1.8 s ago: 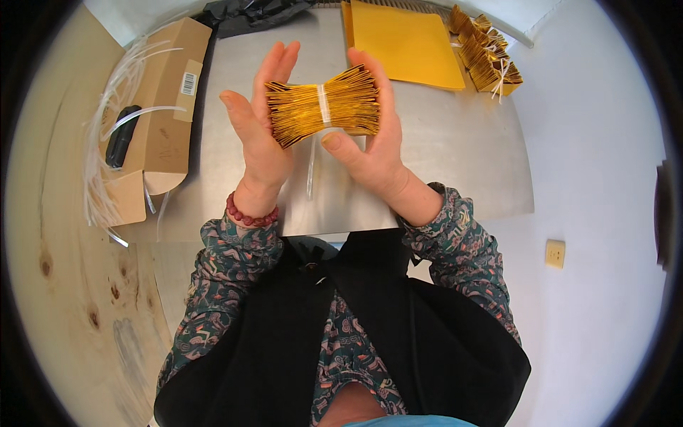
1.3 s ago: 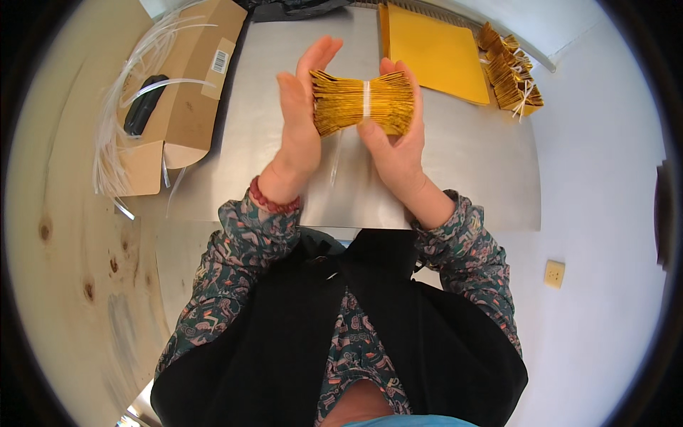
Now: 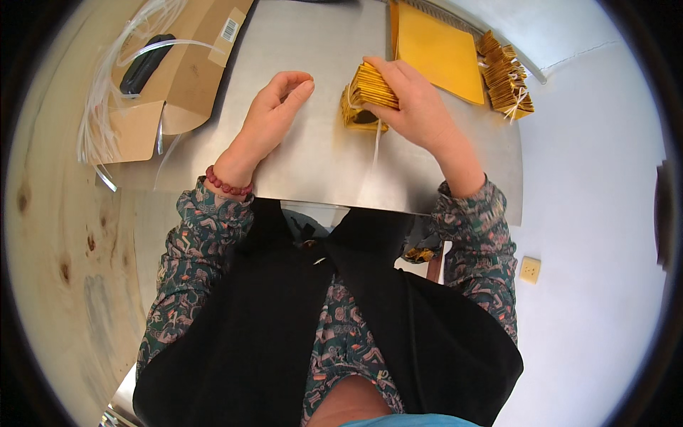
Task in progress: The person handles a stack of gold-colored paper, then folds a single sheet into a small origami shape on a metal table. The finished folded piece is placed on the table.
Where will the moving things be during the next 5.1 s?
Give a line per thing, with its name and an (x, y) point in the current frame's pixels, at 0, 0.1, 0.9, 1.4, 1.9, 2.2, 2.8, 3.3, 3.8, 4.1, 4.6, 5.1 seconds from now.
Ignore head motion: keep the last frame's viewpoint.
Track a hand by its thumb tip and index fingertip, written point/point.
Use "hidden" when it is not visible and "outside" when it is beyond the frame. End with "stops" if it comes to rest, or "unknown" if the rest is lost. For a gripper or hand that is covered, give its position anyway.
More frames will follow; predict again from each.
tied bundle of folded gold paper: (366, 99) (368, 96) (376, 113) (386, 127) (388, 134) (381, 128) (367, 112) (393, 110) (371, 154) (372, 162) (364, 161) (356, 137)
left hand: (310, 86)/(310, 80) (314, 90)/(312, 79) (347, 138)/(342, 81) (379, 173)/(339, 55) (373, 148)/(357, 72) (356, 132)/(354, 78) (323, 97)/(334, 70) (389, 199)/(353, 48) (354, 138)/(402, 87) (374, 138)/(412, 116) (368, 124)/(405, 114) (332, 143)/(357, 82)
right hand: (368, 104)/(362, 59) (371, 100)/(364, 57) (394, 140)/(394, 80) (381, 157)/(426, 81) (383, 153)/(437, 89) (375, 147)/(427, 79) (367, 160)/(411, 74) (457, 115)/(421, 87) (409, 110)/(359, 95) (407, 112)/(357, 99) (399, 110)/(355, 98) (421, 114)/(350, 123)

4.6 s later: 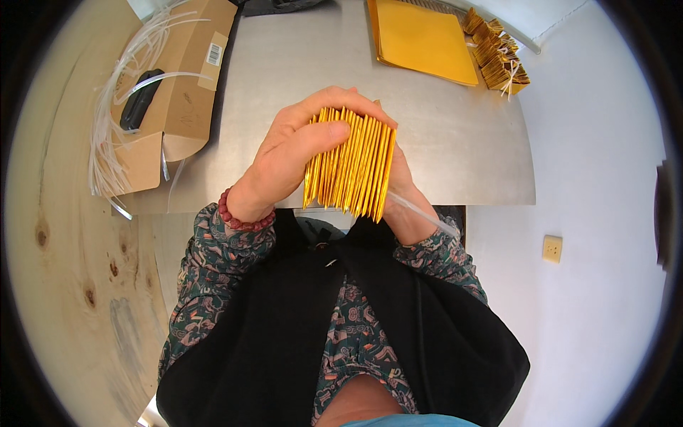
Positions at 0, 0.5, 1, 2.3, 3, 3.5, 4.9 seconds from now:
tied bundle of folded gold paper: (350, 161) (343, 139) (344, 131) (359, 58) (327, 61) (346, 87) (353, 102)
left hand: (339, 126)/(379, 109) (319, 148)/(331, 86) (344, 133)/(319, 92) (323, 57)/(316, 6) (352, 75)/(345, 50) (366, 112)/(350, 79) (365, 107)/(369, 96)
right hand: (382, 105)/(335, 101) (406, 105)/(338, 126) (353, 152)/(369, 101) (397, 40)/(361, 54) (359, 70)/(325, 73) (338, 102)/(347, 50) (389, 85)/(379, 81)

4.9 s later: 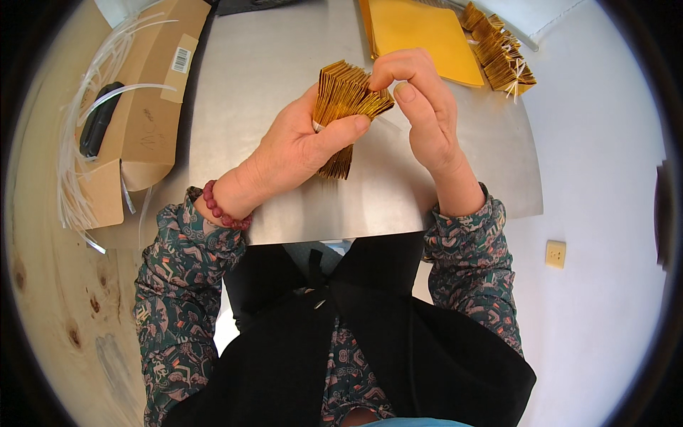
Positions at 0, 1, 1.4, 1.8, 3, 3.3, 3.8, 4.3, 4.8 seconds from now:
tied bundle of folded gold paper: (344, 111) (346, 119) (349, 120) (352, 119) (361, 128) (354, 123) (348, 117) (350, 117) (353, 111)
left hand: (359, 117)/(362, 101) (373, 132)/(371, 112) (377, 137)/(375, 114) (372, 131)/(373, 114) (360, 98)/(375, 122) (355, 94)/(372, 106) (350, 94)/(369, 100) (353, 93)/(369, 104) (373, 126)/(379, 103)
right hand: (391, 90)/(377, 85) (381, 108)/(376, 95) (381, 113)/(380, 102) (381, 106)/(385, 97) (389, 102)/(393, 90) (396, 113)/(392, 93) (383, 119)/(379, 82) (383, 114)/(380, 88) (382, 112)/(388, 79)

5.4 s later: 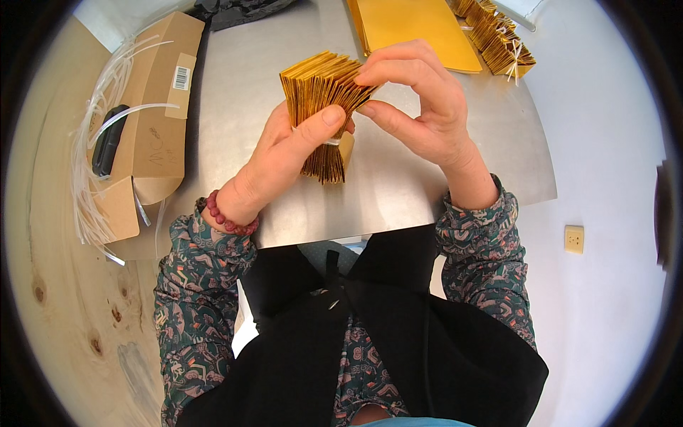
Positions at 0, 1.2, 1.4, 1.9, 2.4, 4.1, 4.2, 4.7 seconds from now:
left hand: (331, 106)/(351, 101) (345, 113)/(356, 103) (334, 100)/(349, 90) (330, 83)/(348, 82) (322, 76)/(354, 76) (355, 136)/(370, 86) (355, 136)/(370, 86) (367, 153)/(376, 109)
right hand: (364, 106)/(361, 76) (373, 102)/(366, 81) (368, 110)/(361, 77) (338, 161)/(344, 33) (334, 170)/(338, 41) (339, 173)/(346, 32) (339, 172)/(345, 33) (337, 188)/(339, 42)

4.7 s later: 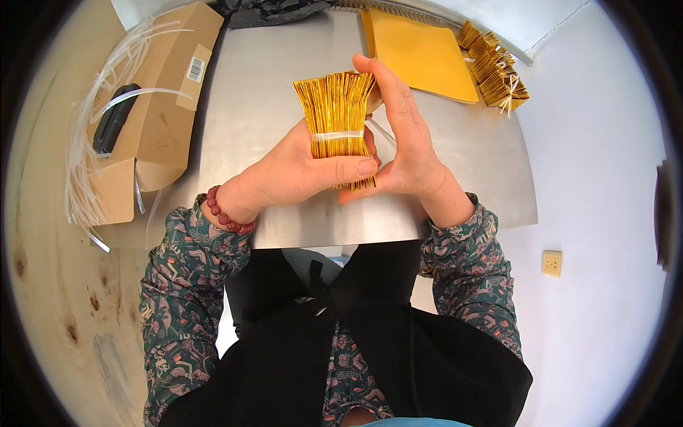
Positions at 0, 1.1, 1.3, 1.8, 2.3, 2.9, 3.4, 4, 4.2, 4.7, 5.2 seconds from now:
tied bundle of folded gold paper: (337, 130) (354, 130) (329, 112) (399, 105) (483, 98) (497, 85) stops
gold foil sheet with cream back: (423, 53) (423, 53) (423, 53) (423, 53) (423, 53) (423, 53) (404, 40) (383, 22) (368, 84) (370, 161) (366, 149)
left hand: (371, 167)/(381, 129) (375, 165)/(358, 118) (356, 142)/(349, 106) (353, 152)/(349, 96) (339, 148)/(340, 122) (342, 135)/(343, 115) (354, 133)/(354, 107) (320, 112)/(317, 82) (242, 140)/(236, 100) (306, 258)/(316, 203) (301, 222)/(310, 207)
right hand: (335, 198)/(361, 62) (367, 132)/(352, 75) (410, 82)/(389, 45) (423, 114)/(412, 99) (492, 103)/(496, 88) (475, 103)/(481, 89) (367, 86)/(388, 61) (387, 69)/(381, 63) (387, 80)/(378, 90) (403, 131)/(411, 111) (371, 244)/(357, 201)

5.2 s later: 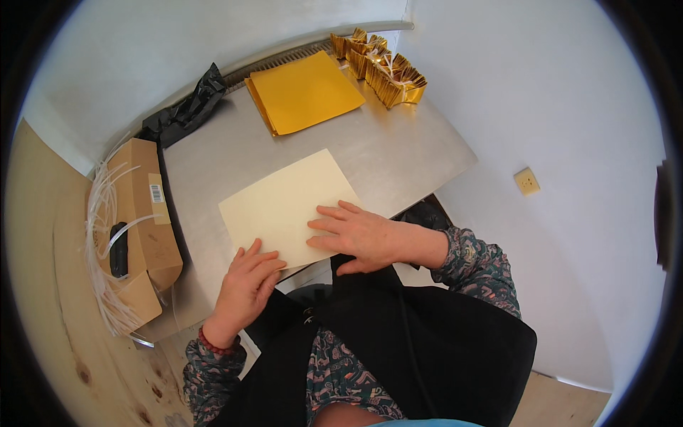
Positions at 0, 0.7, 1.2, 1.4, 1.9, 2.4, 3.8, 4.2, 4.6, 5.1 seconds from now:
gold foil sheet with cream back: (291, 211) (288, 210) (289, 204) (286, 205) (264, 217) (262, 125) (215, 237) (211, 225) (214, 223) (216, 217)
left hand: (277, 275)/(279, 262) (250, 240)/(244, 224) (249, 242)/(243, 210) (248, 238)/(242, 219) (244, 218)/(244, 208) (177, 188)/(209, 188) (229, 217)/(244, 202) (221, 215)/(223, 190) (215, 200)/(218, 196) (201, 193)/(203, 193)
right hand: (338, 270)/(312, 242) (327, 215)/(328, 210) (322, 204)/(321, 198) (317, 200)/(317, 195) (319, 181)/(313, 175) (374, 133)/(373, 127) (322, 189)/(319, 184) (323, 176)/(320, 172) (326, 179)/(319, 170) (335, 168)/(332, 165)

